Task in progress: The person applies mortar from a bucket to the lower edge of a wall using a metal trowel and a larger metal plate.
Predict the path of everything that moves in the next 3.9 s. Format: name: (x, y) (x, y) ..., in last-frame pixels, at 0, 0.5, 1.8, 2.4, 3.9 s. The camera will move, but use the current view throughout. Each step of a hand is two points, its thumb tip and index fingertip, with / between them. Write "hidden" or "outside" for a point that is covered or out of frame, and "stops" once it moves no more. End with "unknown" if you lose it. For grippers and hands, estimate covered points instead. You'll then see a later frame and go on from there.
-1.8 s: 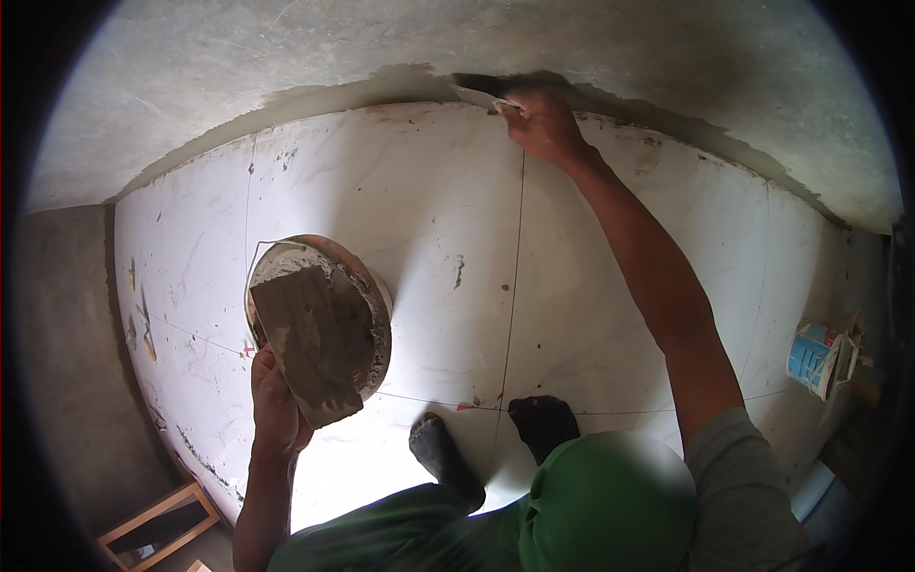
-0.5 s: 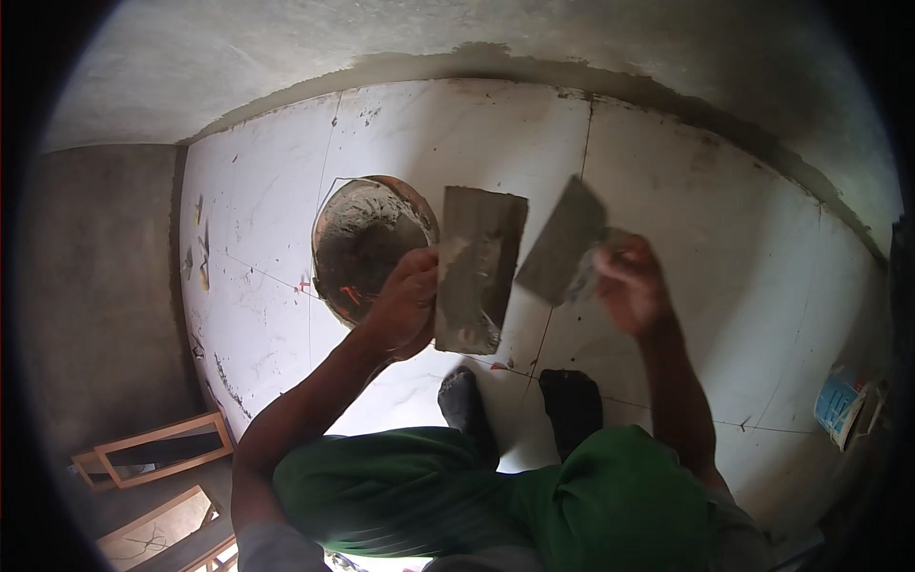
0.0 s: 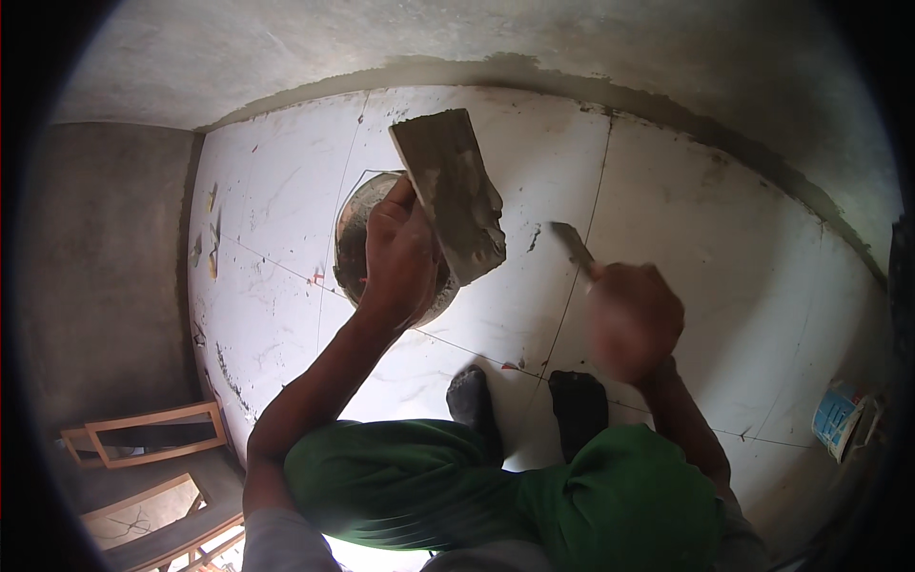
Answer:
large rectangular mortar trowel with wooden handle: (450, 194) (524, 256) (448, 262) (431, 258) (441, 259)
small flat metal scraper: (573, 246) (586, 216) (692, 127) (685, 117) (753, 157)
left hand: (441, 189)/(465, 176) (508, 240)/(522, 226) (439, 251)/(450, 247) (420, 245)/(433, 237) (434, 245)/(445, 235)
right hand: (605, 293)/(599, 265) (600, 280)/(591, 245) (693, 143)/(694, 139) (688, 135)/(691, 131) (754, 169)/(760, 172)

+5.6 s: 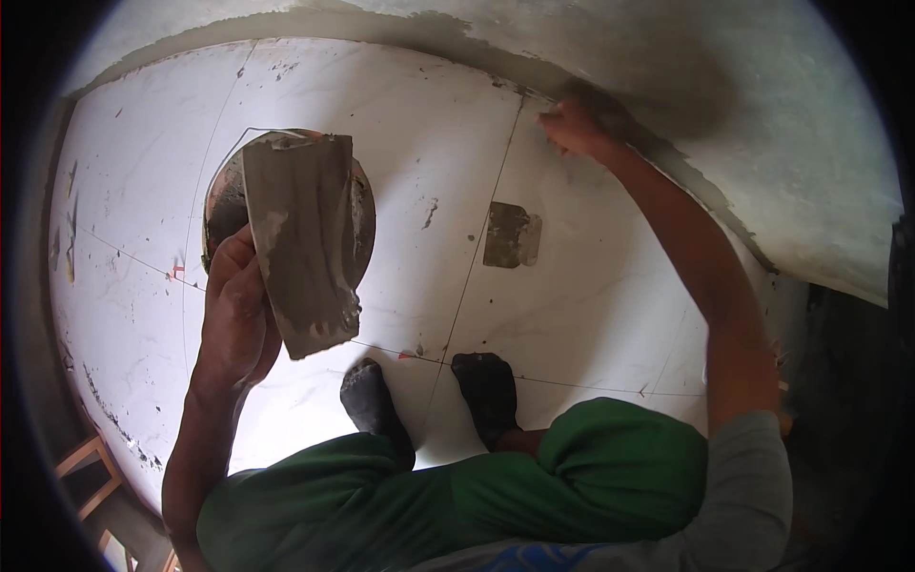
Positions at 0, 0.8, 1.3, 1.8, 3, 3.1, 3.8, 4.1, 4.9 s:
large rectangular mortar trowel with wooden handle: (302, 243) (276, 253) (277, 259) (294, 255) (294, 253) (283, 261) (332, 247) (344, 230) (420, 236)
small flat metal scraper: (512, 236) (512, 236) (512, 236) (512, 236) (512, 236) (512, 236) (499, 236) (507, 222) (477, 293)
left hand: (274, 244)/(310, 220) (249, 263)/(279, 235) (252, 266)/(282, 241) (274, 256)/(305, 231) (246, 273)/(284, 241) (239, 281)/(274, 247) (304, 243)/(338, 225) (320, 220)/(354, 206) (394, 222)/(416, 199)
right hand: (533, 121)/(552, 137) (520, 104)/(522, 117) (536, 87)/(539, 103) (516, 116)/(524, 133) (537, 189)/(546, 187) (556, 239)/(563, 236) (507, 238)/(526, 218) (530, 237)/(531, 230) (534, 284)/(516, 275)

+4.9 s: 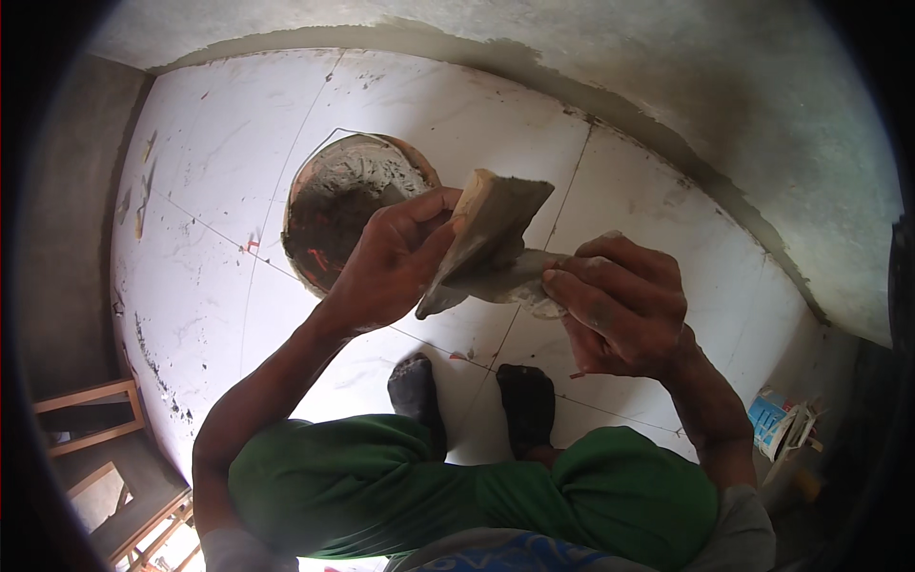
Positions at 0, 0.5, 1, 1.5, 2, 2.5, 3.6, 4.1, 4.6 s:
large rectangular mortar trowel with wooden handle: (483, 237) (437, 254) (434, 236) (385, 234) (356, 237) (341, 252) (345, 260) (351, 251) (366, 247)
small flat metal scraper: (518, 277) (545, 125) (511, 71) (540, 92) (547, 86) (488, 59) (526, 75) (476, 58) (576, 93)
left hand: (461, 221)/(484, 205) (422, 237)/(442, 232) (417, 218)/(435, 213) (373, 222)/(390, 207) (345, 237)/(359, 219) (322, 252)/(342, 226) (334, 256)/(348, 232) (340, 245)/(350, 221) (355, 242)/(366, 216)
right hand: (577, 291)/(559, 277) (573, 155)/(569, 141) (521, 87)/(527, 89) (546, 116)/(552, 123) (554, 109)/(553, 106) (497, 76)/(495, 77) (528, 95)/(530, 102) (480, 85)/(484, 89) (575, 115)/(578, 121)

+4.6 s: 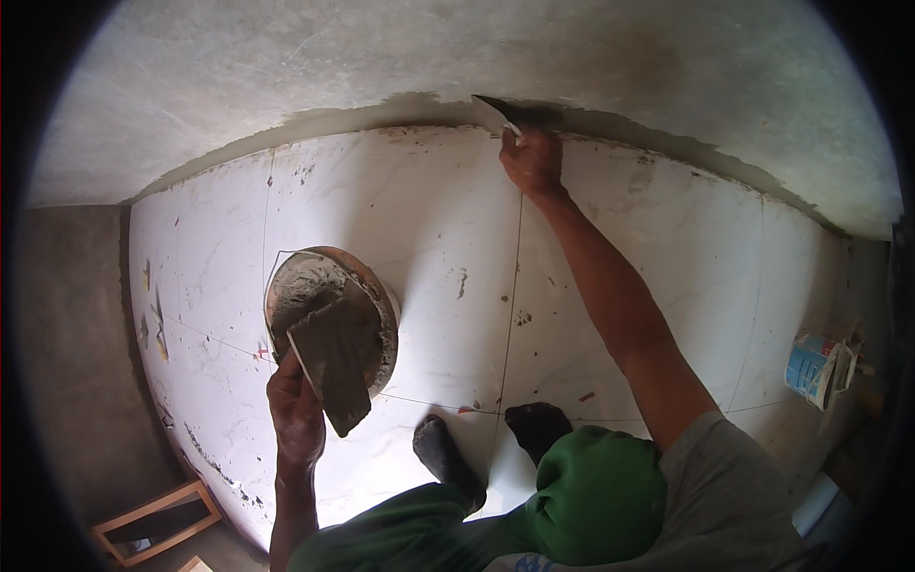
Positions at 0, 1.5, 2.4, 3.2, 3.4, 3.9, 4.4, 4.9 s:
large rectangular mortar trowel with wooden handle: (332, 365) (400, 337) (376, 351) (355, 347) (367, 345) (370, 344) (359, 363) (381, 351)
small flat metal scraper: (496, 113) (450, 352) (578, 137) (542, 120) (496, 124) (477, 122) (406, 116) (545, 119)
left hand: (319, 366)/(325, 335) (367, 337)/(384, 308) (362, 342)/(376, 331) (343, 337)/(356, 316) (356, 334)/(368, 320) (350, 339)/(363, 329) (340, 356)/(352, 342) (365, 342)/(381, 333)
right hand: (507, 134)/(514, 138) (494, 348)/(493, 349) (576, 153)/(582, 152) (533, 135)/(544, 135) (509, 138)/(519, 132) (485, 142)/(492, 143) (418, 132)/(428, 136) (554, 138)/(562, 141)

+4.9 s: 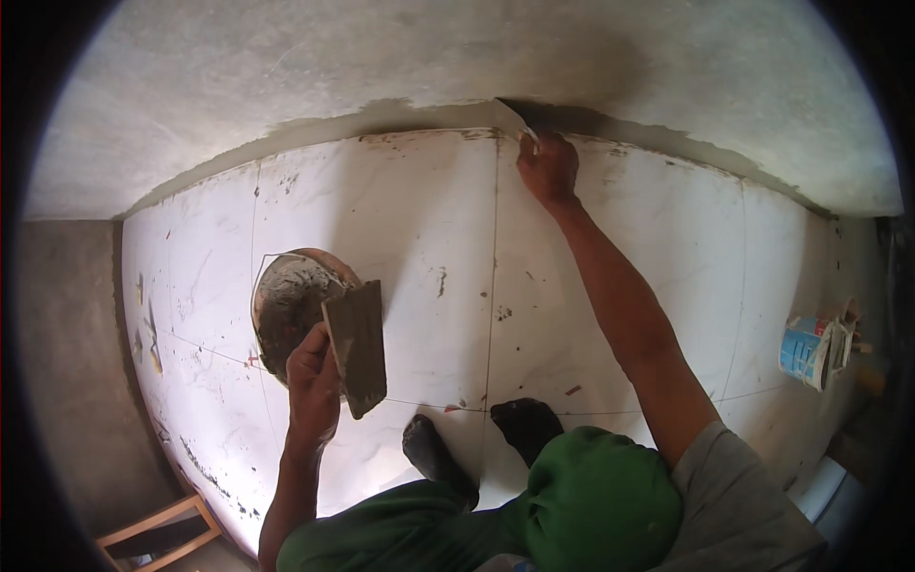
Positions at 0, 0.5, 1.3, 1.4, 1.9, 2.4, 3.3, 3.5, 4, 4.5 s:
large rectangular mortar trowel with wooden handle: (356, 346) (355, 360) (345, 384) (350, 386) (360, 372) (387, 369) (409, 316) (395, 313) (373, 333) (377, 332)
small flat metal scraper: (513, 119) (570, 144) (508, 115) (529, 117) (641, 133) (472, 323) (447, 343) (493, 299) (668, 187) (689, 146)
left hand: (341, 338)/(356, 328) (342, 350)/(356, 341) (331, 379)/(344, 368) (337, 379)/(349, 372) (349, 365)/(360, 349) (367, 366)/(389, 354) (387, 325)/(383, 292) (387, 341)/(381, 314) (360, 335)/(367, 314) (360, 338)/(365, 320)
right hand: (523, 137)/(531, 139) (575, 154)/(586, 155) (517, 136)/(528, 141) (535, 136)/(546, 142) (645, 145)/(655, 154) (504, 317)/(507, 317) (490, 329)/(470, 339) (531, 291)/(510, 290) (685, 191)/(677, 187) (703, 147)/(695, 145)

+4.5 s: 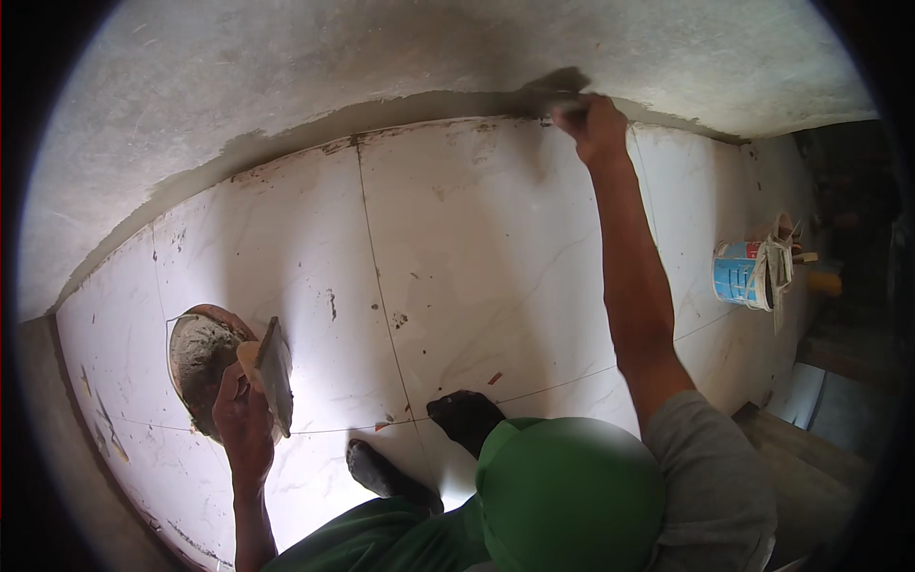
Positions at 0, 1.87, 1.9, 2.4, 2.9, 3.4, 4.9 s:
large rectangular mortar trowel with wooden handle: (272, 375) (241, 400) (241, 399) (236, 410) (234, 418) (221, 427) (221, 384)
small flat metal scraper: (558, 103) (526, 100) (516, 102) (632, 114) (548, 103) (444, 100) (447, 162)
left hand: (258, 385)/(259, 366) (225, 410)/(224, 386) (224, 409)/(223, 385) (219, 418)/(222, 400) (214, 425)/(214, 403) (206, 433)/(204, 408) (200, 399)/(217, 368)
right hand: (572, 100)/(564, 100) (518, 108)/(522, 118) (508, 115)/(512, 125) (622, 123)/(622, 131) (531, 114)/(537, 117) (412, 119)/(432, 113) (470, 168)/(462, 178)

